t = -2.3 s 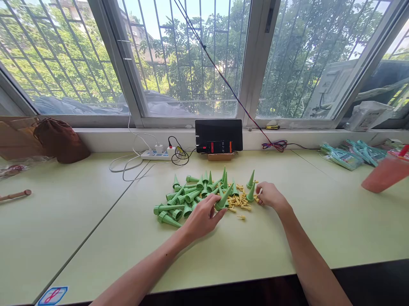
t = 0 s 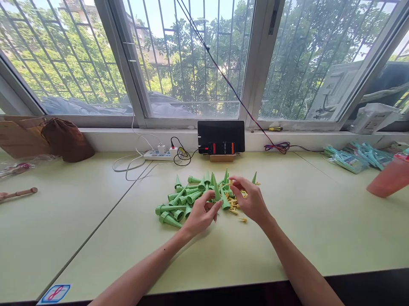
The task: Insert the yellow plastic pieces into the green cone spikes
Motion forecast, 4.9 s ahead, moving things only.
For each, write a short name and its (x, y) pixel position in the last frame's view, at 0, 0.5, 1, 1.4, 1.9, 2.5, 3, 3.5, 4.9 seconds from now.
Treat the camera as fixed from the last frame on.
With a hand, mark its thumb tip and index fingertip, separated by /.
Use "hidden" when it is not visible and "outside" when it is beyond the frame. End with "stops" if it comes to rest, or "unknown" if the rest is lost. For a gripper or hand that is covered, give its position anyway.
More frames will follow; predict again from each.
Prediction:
small yellow plastic piece: (231, 182) (224, 192) (222, 194) (222, 194) (222, 194) (223, 195) stops
right hand: (233, 186)/(229, 181) (227, 193)/(229, 194) (226, 195)/(229, 197) (227, 195)/(229, 198) (226, 195)/(229, 199) (227, 193)/(232, 202) (227, 194)/(228, 201) (226, 196)/(229, 203) (227, 196)/(226, 201)

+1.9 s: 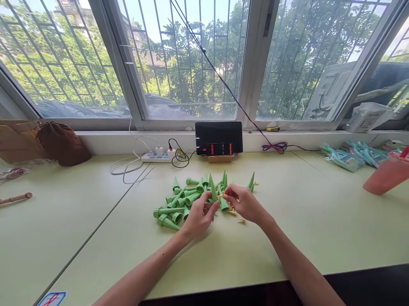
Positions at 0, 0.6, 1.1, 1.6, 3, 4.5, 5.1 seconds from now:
green plastic cone spike: (213, 192) (215, 194) (216, 194) (216, 195) (217, 199) (220, 203) (215, 192)
right hand: (225, 196)/(228, 200) (226, 194)/(231, 203) (225, 195)/(227, 202) (225, 198)/(228, 205) (225, 197)/(225, 202) (226, 196)/(237, 205) (225, 196)/(223, 200)

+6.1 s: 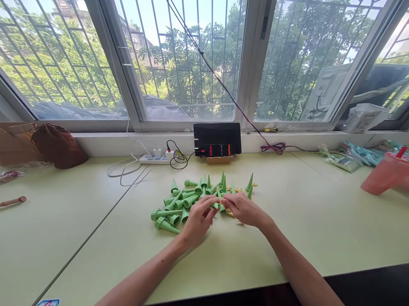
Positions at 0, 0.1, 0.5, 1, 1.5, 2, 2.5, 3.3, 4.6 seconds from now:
green plastic cone spike: (215, 205) (216, 205) (212, 203) (210, 199) (213, 200) (215, 201) (214, 202) (215, 202) (212, 197)
left hand: (218, 208)/(224, 204) (218, 208)/(224, 204) (216, 205)/(218, 204) (217, 204)/(215, 206) (219, 208)/(216, 208) (220, 209)/(216, 211) (219, 209)/(215, 212) (220, 210)/(217, 212) (219, 205)/(216, 206)
right hand: (223, 200)/(232, 209) (223, 200)/(232, 209) (220, 205)/(222, 206) (221, 204)/(218, 201) (222, 201)/(225, 208) (223, 199)/(231, 209) (222, 200)/(232, 209) (222, 200)/(233, 209) (222, 202)/(218, 198)

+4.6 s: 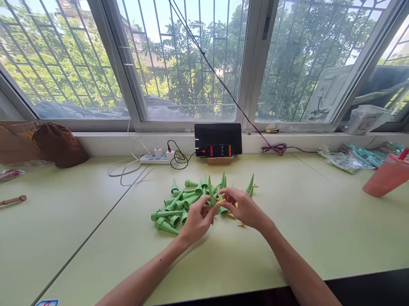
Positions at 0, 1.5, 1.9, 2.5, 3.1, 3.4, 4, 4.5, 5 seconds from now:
green plastic cone spike: (212, 197) (210, 197) (212, 199) (219, 209) (213, 199) (215, 201) (213, 198) (212, 198) (218, 208)
left hand: (219, 206)/(217, 206) (218, 203)/(215, 205) (219, 206)/(216, 209) (221, 212)/(224, 211) (222, 208)/(219, 207) (219, 209)/(219, 210) (220, 206)/(219, 206) (219, 206)/(218, 204) (221, 213)/(224, 210)
right hand: (222, 203)/(219, 198) (221, 204)/(218, 199) (223, 202)/(222, 207) (224, 201)/(231, 212) (224, 202)/(222, 205) (225, 201)/(231, 211) (222, 203)/(221, 202) (224, 201)/(222, 203) (225, 201)/(233, 211)

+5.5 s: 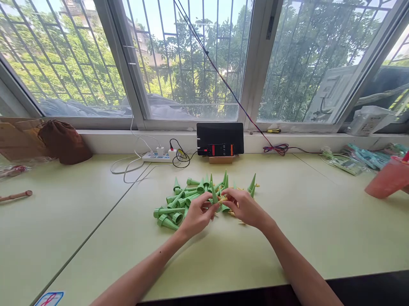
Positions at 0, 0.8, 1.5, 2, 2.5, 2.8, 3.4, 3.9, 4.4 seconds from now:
right hand: (224, 201)/(221, 199) (224, 199)/(225, 202) (226, 199)/(228, 202) (228, 195)/(230, 202) (228, 196)/(231, 202) (228, 196)/(230, 202) stops

